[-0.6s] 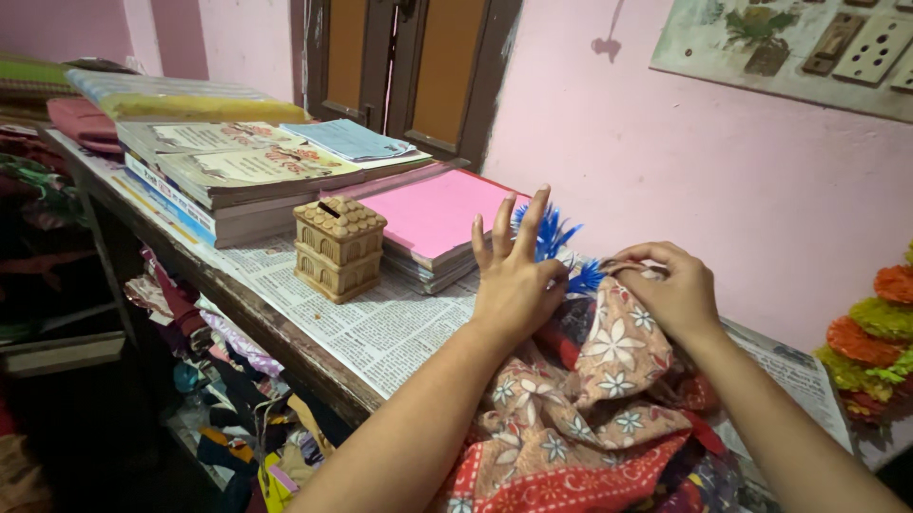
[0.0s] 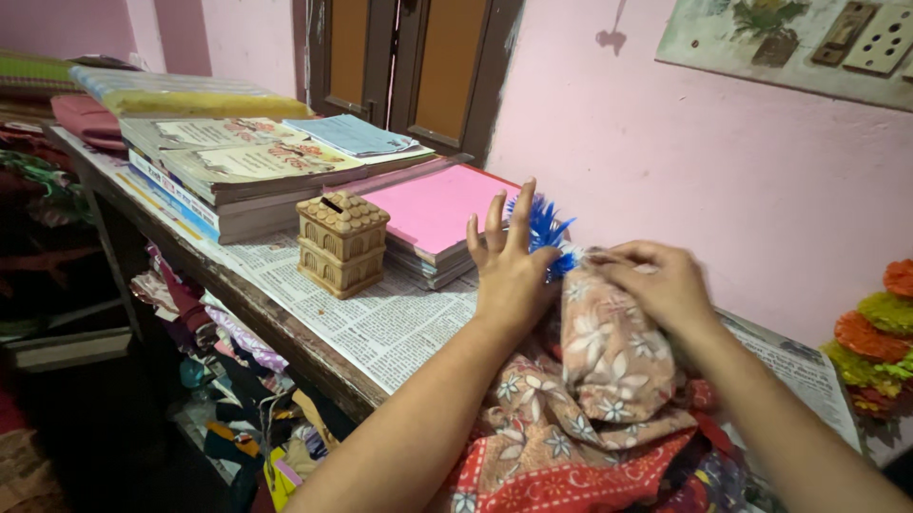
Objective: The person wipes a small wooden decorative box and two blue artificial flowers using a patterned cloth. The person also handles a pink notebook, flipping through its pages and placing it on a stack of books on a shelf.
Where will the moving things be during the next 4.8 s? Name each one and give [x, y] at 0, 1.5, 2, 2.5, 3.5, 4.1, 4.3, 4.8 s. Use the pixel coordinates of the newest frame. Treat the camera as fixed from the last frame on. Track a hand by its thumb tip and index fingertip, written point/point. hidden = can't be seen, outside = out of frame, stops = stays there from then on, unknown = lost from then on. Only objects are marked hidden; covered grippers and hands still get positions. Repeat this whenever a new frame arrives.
blue artificial flowers in small white pot: [546, 242] [536, 248] [537, 261] [534, 257] [566, 265] [574, 255] [572, 252] [569, 243]
floral patterned cloth with red border: [592, 399] [582, 420] [580, 420] [570, 411] [571, 412] [583, 414] [585, 394] [576, 401]
left hand: [564, 284]/[554, 270] [560, 281]/[563, 269] [474, 219]/[474, 211] [479, 230]/[506, 252] [530, 277]/[507, 215] [551, 281]/[545, 238] [556, 287]/[554, 243] [552, 279]/[553, 255]
right hand: [609, 269]/[609, 255] [612, 286]/[600, 270] [587, 333]/[576, 321] [570, 318]/[581, 287] [596, 305]/[612, 286] [620, 277]/[620, 283] [634, 257]/[630, 241] [600, 269]/[600, 252]

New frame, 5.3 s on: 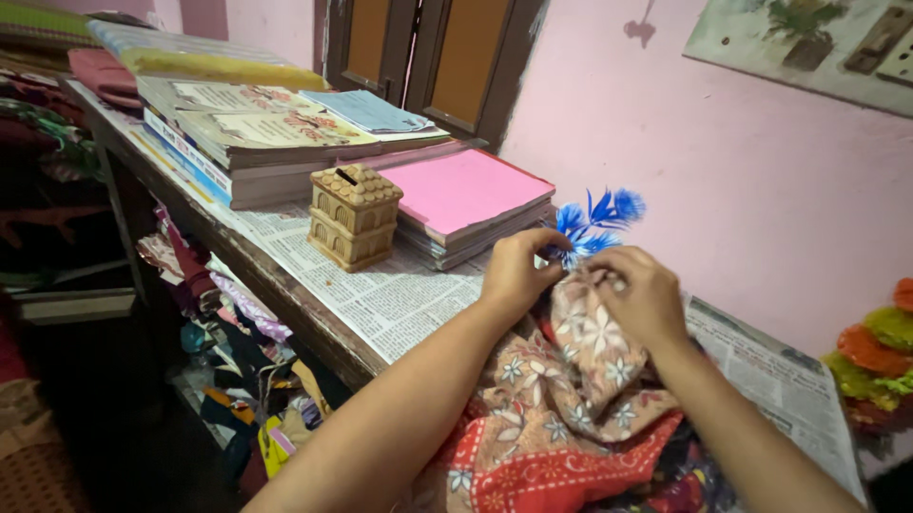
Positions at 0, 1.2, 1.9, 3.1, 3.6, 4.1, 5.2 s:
blue artificial flowers in small white pot: [585, 232] [593, 252] [590, 246] [574, 244] [581, 203] [627, 216] [556, 228]
floral patterned cloth with red border: [575, 396] [579, 413] [591, 408] [587, 413] [575, 389] [580, 397] [579, 396]
left hand: [559, 266]/[567, 244] [567, 284]/[593, 245] [571, 281]/[585, 247] [561, 287]/[522, 237] [585, 262]/[569, 229] [598, 271]/[607, 250] [604, 264]/[589, 228]
right hand: [609, 274]/[595, 261] [583, 326]/[562, 309] [631, 279]/[630, 257] [627, 313]/[617, 295] [616, 245]/[638, 213] [627, 250]/[609, 253] [612, 257]/[594, 250]

